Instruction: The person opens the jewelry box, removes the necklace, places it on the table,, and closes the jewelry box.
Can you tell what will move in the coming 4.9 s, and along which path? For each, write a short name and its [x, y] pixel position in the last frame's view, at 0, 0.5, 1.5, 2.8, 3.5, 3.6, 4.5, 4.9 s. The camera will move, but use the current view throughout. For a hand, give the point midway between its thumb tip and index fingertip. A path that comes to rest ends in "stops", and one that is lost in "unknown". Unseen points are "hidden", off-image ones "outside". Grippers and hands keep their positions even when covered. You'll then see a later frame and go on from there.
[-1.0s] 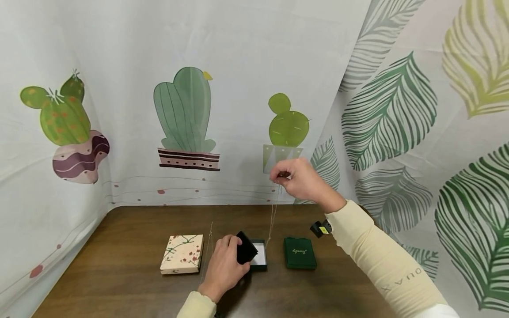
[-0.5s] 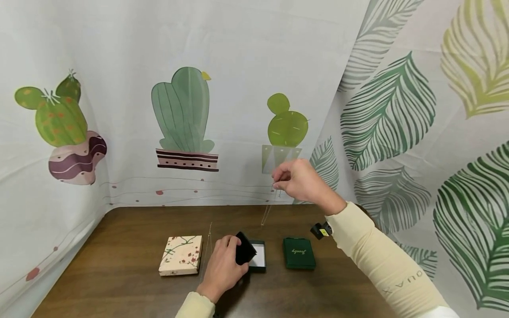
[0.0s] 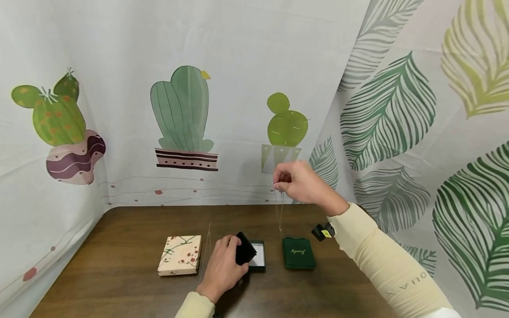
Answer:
thin chain necklace with silver pendant: [279, 207] [273, 215] [272, 231] [272, 249] [272, 249] [272, 249] [272, 245] [272, 245]
left hand: [245, 256] [246, 256] [247, 255] [251, 243] [256, 240] [257, 241] [259, 245] [257, 250]
right hand: [276, 188] [277, 191] [275, 229] [278, 280] [274, 278] [272, 277] [260, 267] [263, 264]

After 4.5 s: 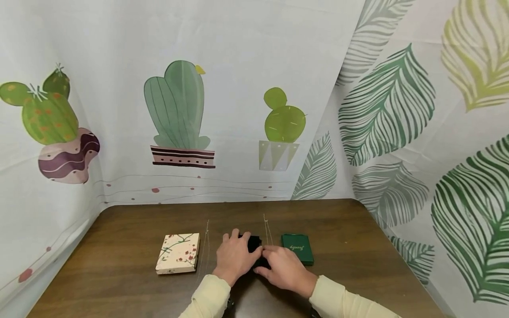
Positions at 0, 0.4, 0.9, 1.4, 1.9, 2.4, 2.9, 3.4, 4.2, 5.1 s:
green jewelry box lid with gold lettering: [297, 248] [297, 248] [297, 248] [297, 248] [297, 248] [297, 248] [297, 248] [296, 248] [297, 247] [279, 243]
left hand: [257, 243] [255, 248] [251, 254] [250, 251] [245, 251] [242, 259] [240, 252] stops
right hand: [258, 264] [261, 261] [263, 261] [262, 263] [261, 263] [261, 262] [275, 252] [295, 248] [301, 250] [285, 246]

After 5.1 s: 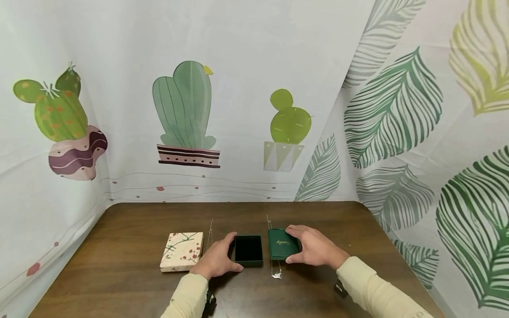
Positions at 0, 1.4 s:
green jewelry box lid with gold lettering: [284, 244] [249, 246]
right hand: [288, 246] [252, 250]

